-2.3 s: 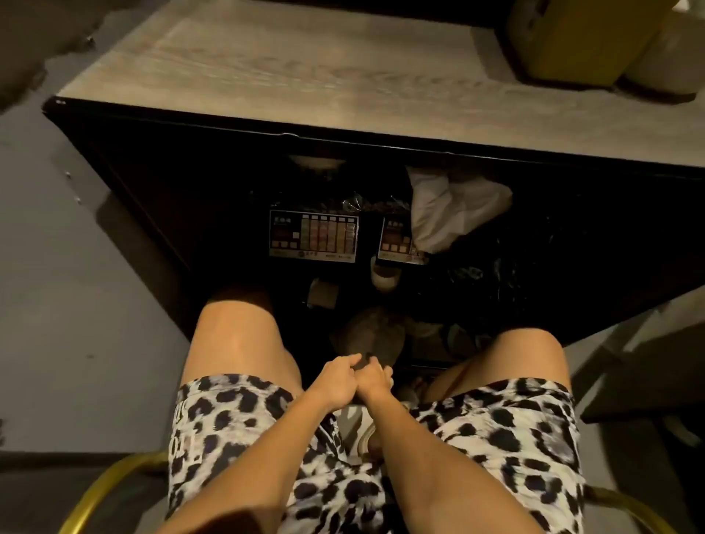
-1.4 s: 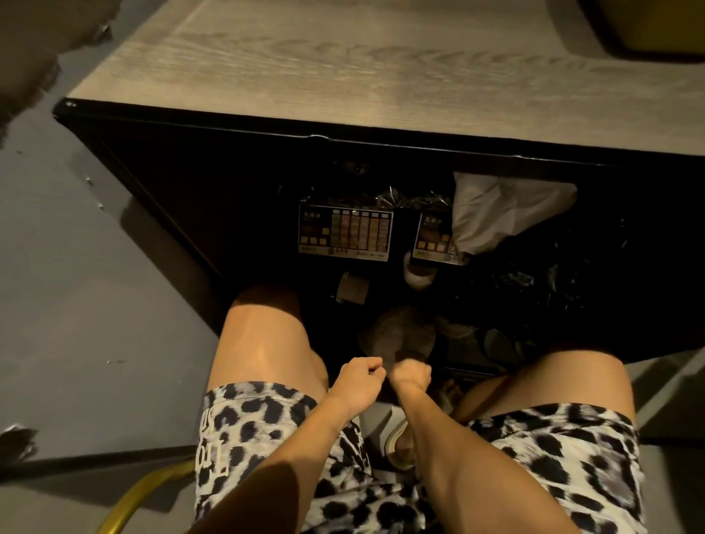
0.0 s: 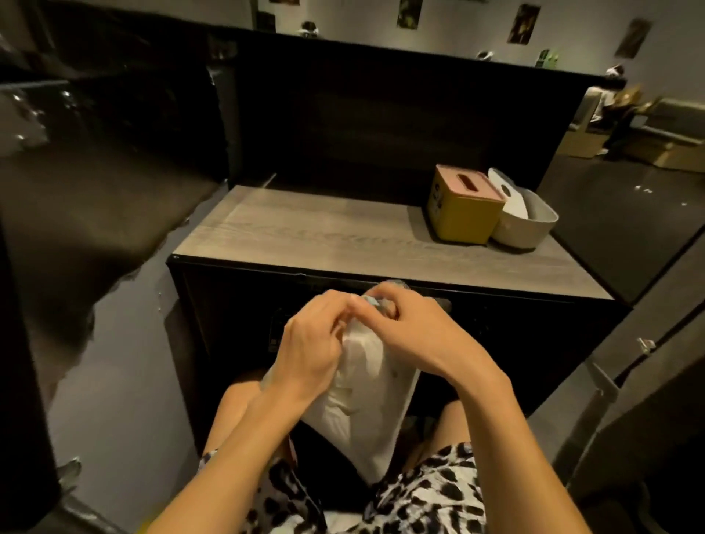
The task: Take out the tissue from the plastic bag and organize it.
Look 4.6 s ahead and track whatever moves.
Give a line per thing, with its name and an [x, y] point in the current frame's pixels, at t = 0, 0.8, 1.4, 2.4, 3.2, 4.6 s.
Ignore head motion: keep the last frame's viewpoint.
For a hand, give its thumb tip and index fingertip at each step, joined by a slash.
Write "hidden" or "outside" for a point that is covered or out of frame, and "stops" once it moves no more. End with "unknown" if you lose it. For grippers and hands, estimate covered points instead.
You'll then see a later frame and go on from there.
clear plastic bag of tissues: [358, 399] [326, 139] [325, 166] [314, 160] [307, 140] [272, 129]
light blue bag clip: [372, 301] [328, 112] [343, 157] [332, 154] [345, 142] [368, 184]
left hand: [343, 315]/[360, 312] [318, 119]/[318, 108] [336, 124]/[332, 108] [317, 105]/[309, 103] [332, 152]/[332, 139] [212, 77]/[248, 101]
right hand: [348, 296]/[358, 306] [328, 123]/[327, 87] [340, 181]/[363, 141] [333, 170]/[340, 143] [359, 141]/[358, 118] [275, 129]/[317, 102]

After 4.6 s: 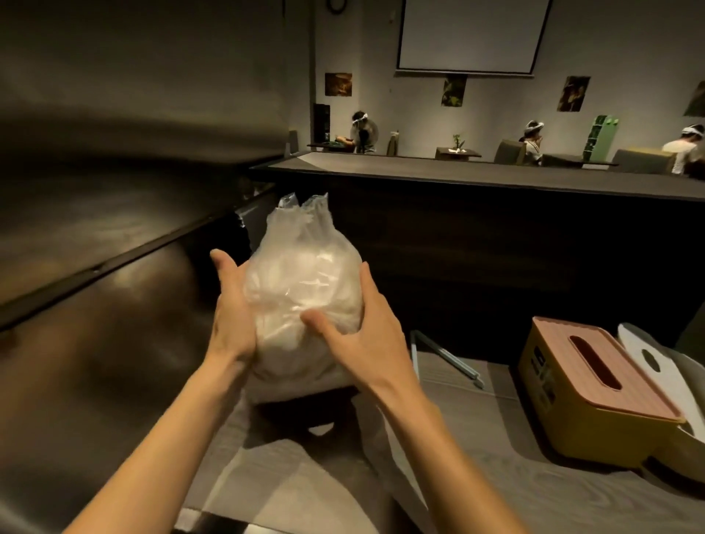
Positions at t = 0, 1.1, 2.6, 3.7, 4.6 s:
clear plastic bag of tissues: [303, 303] [304, 327] [306, 312] [322, 348] [321, 335]
left hand: [223, 253]/[277, 256] [221, 337]/[214, 302] [261, 320]/[238, 290] [356, 413]/[299, 348] [370, 417]/[328, 374]
right hand: [304, 317]/[366, 257] [298, 383]/[381, 284] [287, 382]/[366, 284] [332, 437]/[396, 336] [364, 407]/[420, 337]

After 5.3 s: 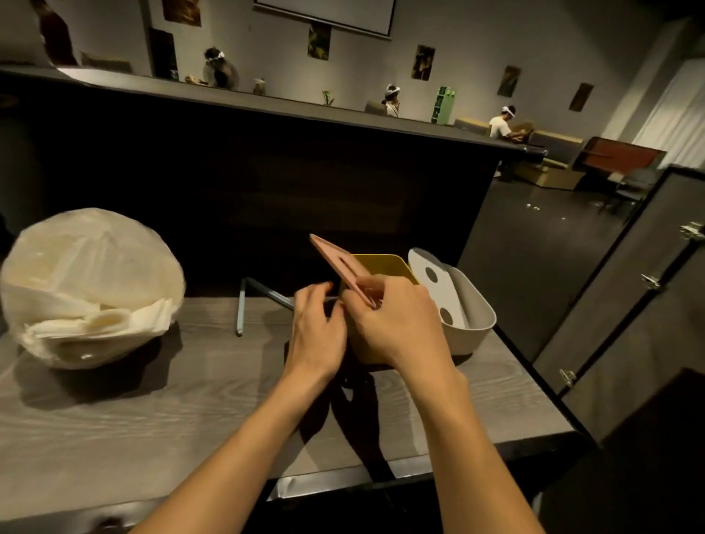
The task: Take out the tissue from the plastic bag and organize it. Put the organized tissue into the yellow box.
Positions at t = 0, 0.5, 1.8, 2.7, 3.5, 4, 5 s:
yellow box: [377, 288] [380, 316] [329, 339] [335, 328] stops
pink slotted lid: [344, 269] [410, 244] [464, 388] [441, 388] stops
stack of white tissues: [105, 323] [105, 323] [105, 323] [120, 332] [175, 365] [168, 373] [170, 366]
left hand: [336, 295]/[328, 277] [364, 303]/[360, 302] [289, 286]/[286, 267] [225, 374]/[227, 350] [141, 325]/[203, 332] [191, 342]/[206, 328] [193, 354]/[222, 351]
right hand: [348, 289]/[356, 276] [427, 276]/[422, 250] [429, 392]/[439, 370] [141, 351]/[117, 284] [209, 353]/[216, 333] [192, 346]/[197, 328] [208, 328]/[210, 318]

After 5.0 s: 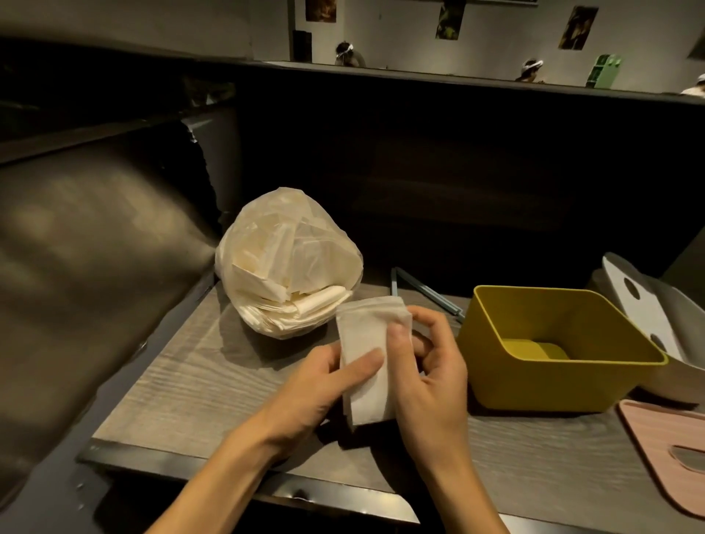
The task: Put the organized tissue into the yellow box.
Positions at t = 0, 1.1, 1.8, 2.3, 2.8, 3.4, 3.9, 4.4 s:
stack of white tissues: [372, 359] [355, 387] [353, 383] [351, 361] [346, 364] [334, 351] [349, 351] [364, 346]
left hand: [379, 346]/[396, 346] [339, 341]/[363, 338] [351, 337]/[369, 332] [350, 327]/[371, 331] [341, 321]/[370, 325] [341, 328]/[352, 321] [363, 328]/[359, 309] [371, 339]/[367, 317]
right hand: [398, 322]/[397, 311] [282, 267]/[285, 264] [292, 277]/[317, 235] [329, 220]/[333, 212] [395, 329]/[394, 312] [421, 332]/[423, 306] [423, 317]/[425, 288] [394, 334]/[423, 305]

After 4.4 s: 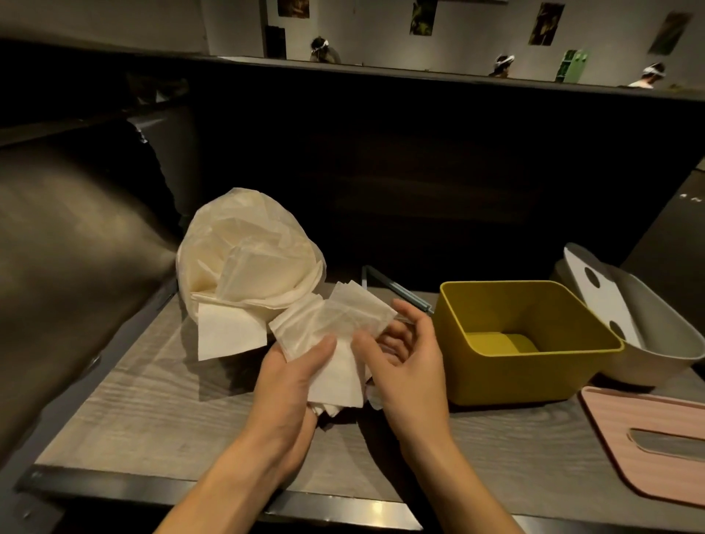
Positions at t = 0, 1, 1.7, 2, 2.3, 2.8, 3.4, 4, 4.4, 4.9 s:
stack of white tissues: [334, 347] [346, 359] [353, 376] [350, 356] [354, 365] [352, 359] [355, 358] [354, 361] [353, 365] [376, 341]
left hand: [335, 340]/[332, 318] [344, 327]/[368, 322] [334, 404]/[319, 310] [328, 363]/[313, 307] [335, 389]/[317, 299] [326, 377]/[310, 313] [352, 380]/[306, 300] [316, 370]/[308, 302] [327, 377]/[341, 353] [367, 304]/[350, 272]
right hand: [358, 334]/[388, 303] [359, 328]/[352, 311] [371, 410]/[383, 306] [378, 381]/[400, 300] [364, 394]/[386, 299] [375, 385]/[380, 328] [367, 379]/[390, 309] [367, 380]/[400, 302] [382, 366]/[379, 326] [402, 350]/[415, 313]

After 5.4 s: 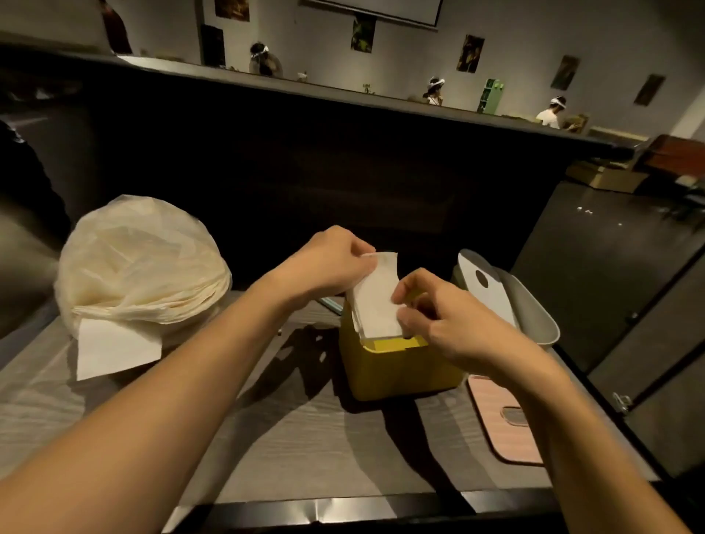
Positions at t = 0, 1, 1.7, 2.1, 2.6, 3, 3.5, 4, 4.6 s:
stack of white tissues: [377, 297] [365, 338] [357, 337] stops
small bunch of white tissues: hidden hidden hidden hidden [177, 281] [234, 290] [239, 365] [210, 426] [236, 416]
folded white tissue: [116, 347] [116, 347] [116, 347] [116, 347] [116, 347] [116, 347] [116, 347] [98, 355] [119, 344]
left hand: [375, 253]/[375, 244] [372, 294]/[372, 267] [295, 321]/[302, 344] [222, 357]/[220, 393] [204, 341]/[193, 391] [205, 360]/[223, 353] [206, 338]/[262, 344] [218, 390]/[232, 353] [222, 389]/[235, 358]
right hand: [394, 307]/[391, 299] [376, 344]/[369, 344] [270, 331]/[266, 311] [227, 343]/[223, 316] [202, 277]/[198, 267] [252, 270]/[253, 257] [256, 335]/[260, 334] [112, 340]/[105, 320] [136, 312]/[134, 306]

